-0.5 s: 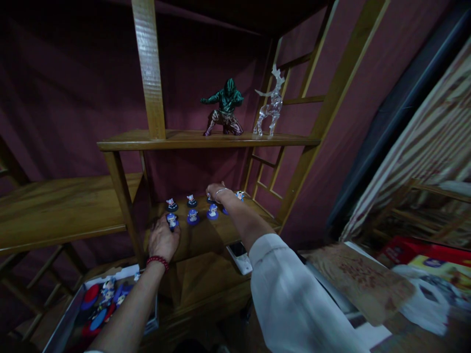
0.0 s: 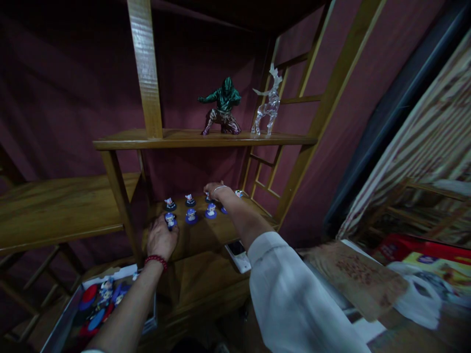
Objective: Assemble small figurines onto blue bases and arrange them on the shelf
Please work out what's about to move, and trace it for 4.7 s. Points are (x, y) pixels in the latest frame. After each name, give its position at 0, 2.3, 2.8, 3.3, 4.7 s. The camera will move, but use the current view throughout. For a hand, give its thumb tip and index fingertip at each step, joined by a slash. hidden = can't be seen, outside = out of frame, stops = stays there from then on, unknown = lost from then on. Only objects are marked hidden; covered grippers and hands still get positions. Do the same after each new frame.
light blue and white figurine on base: (238, 194) hidden (237, 195) (234, 194) (228, 194)

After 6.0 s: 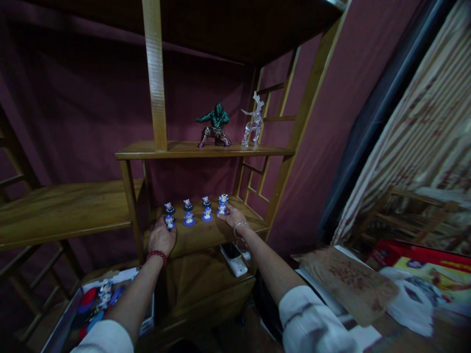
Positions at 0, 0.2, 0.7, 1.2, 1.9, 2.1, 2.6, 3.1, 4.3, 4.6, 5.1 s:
left hand: (173, 225)/(167, 217) (173, 225)/(168, 217) (173, 225)/(168, 217) (173, 226)/(167, 217) (172, 225)/(167, 217) (172, 226)/(167, 217) (173, 226)/(166, 216) (173, 226)/(164, 216) (164, 286)/(169, 257) (162, 299)/(170, 262) (163, 303)/(169, 269)
right hand: (219, 216)/(221, 211) (219, 217)/(222, 211) (220, 217)/(222, 207) (231, 210)/(234, 207) (208, 221)/(211, 210) (204, 220)/(210, 208) (205, 220)/(210, 209) (206, 221)/(211, 209) (209, 253)/(205, 244) (206, 267)/(204, 245) (188, 294)/(186, 265)

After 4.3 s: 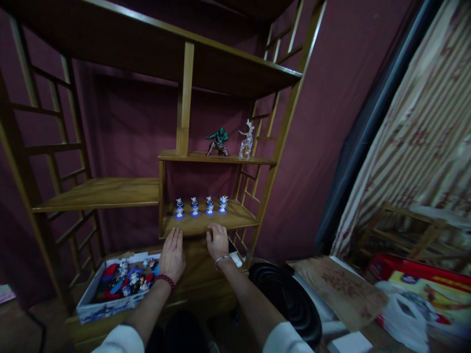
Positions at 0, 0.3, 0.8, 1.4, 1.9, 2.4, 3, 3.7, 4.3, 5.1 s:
left hand: (177, 251)/(181, 232) (175, 259)/(182, 236) (176, 262)/(181, 240) (163, 279)/(170, 266) (143, 285)/(146, 280) (132, 285)/(132, 288) (126, 281)/(129, 280) (138, 272)/(141, 265) (137, 270)/(142, 266) (131, 264)/(133, 263)
right hand: (211, 233)/(208, 228) (208, 243)/(206, 228) (194, 259)/(193, 240) (176, 277)/(170, 267) (154, 284)/(145, 282) (150, 281)/(143, 283) (145, 280)/(141, 281) stops

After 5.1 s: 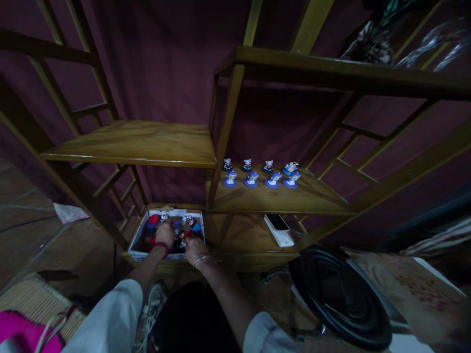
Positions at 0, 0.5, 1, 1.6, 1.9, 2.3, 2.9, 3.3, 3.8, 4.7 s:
small white and purple figurine: hidden hidden hidden hidden hidden hidden hidden (174, 231) (179, 230) (192, 226)
right hand: (189, 246)/(184, 245) (188, 242)/(183, 241) (188, 240)/(183, 238) (180, 238)/(175, 235) (180, 235)/(175, 233) (179, 233)/(174, 228) (175, 235)/(169, 227) (173, 236)/(172, 229) (177, 235)/(175, 229) (189, 232)/(188, 226)

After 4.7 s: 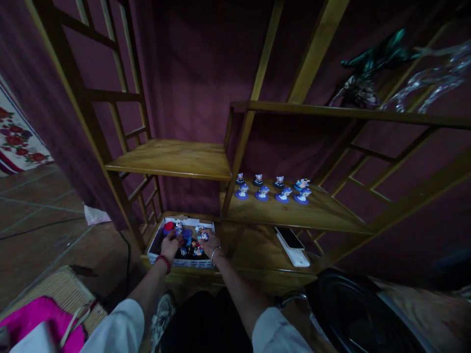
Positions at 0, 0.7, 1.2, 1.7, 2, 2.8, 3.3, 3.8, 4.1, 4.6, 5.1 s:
round blue base: hidden (183, 244) (189, 248) (193, 252) (195, 256) (198, 262) (196, 264) (194, 270) (194, 270) (195, 274) (198, 279)
small white and purple figurine: (204, 235) (203, 235) (201, 238) (201, 241) (203, 244) (205, 252) (203, 255) (200, 259) (199, 260) (199, 264) (202, 272)
right hand: (202, 241)/(200, 235) (200, 240)/(199, 230) (201, 242)/(200, 231) (201, 246)/(200, 236) (203, 251)/(201, 239) (204, 258)/(201, 246) (201, 261)/(197, 249) (198, 265)/(192, 254) (198, 268)/(192, 256) (199, 272)/(191, 262) (200, 278)/(192, 268)

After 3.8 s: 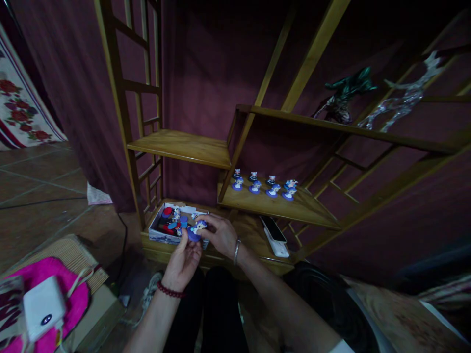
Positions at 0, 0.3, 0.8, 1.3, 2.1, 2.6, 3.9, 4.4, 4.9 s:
round blue base: (193, 236) (193, 237) (193, 240) (195, 243) (203, 247) (204, 256) (204, 265) (207, 277) (214, 273)
small white and purple figurine: (199, 227) (199, 227) (198, 231) (200, 235) (208, 237) (208, 246) (206, 256) (211, 267) (218, 263)
left hand: (186, 231)/(193, 231) (186, 232)/(192, 233) (187, 235)/(193, 236) (189, 237)/(193, 237) (199, 238)/(204, 237) (195, 244)/(204, 242) (199, 250)/(204, 248) (204, 261)/(208, 261) (208, 259)/(213, 258)
right hand: (198, 231)/(194, 222) (198, 232)/(193, 224) (197, 237)/(192, 229) (199, 238)/(193, 231) (207, 242)/(201, 233) (208, 252)/(201, 241) (206, 258)/(197, 252) (211, 274)/(201, 265) (218, 269)/(208, 259)

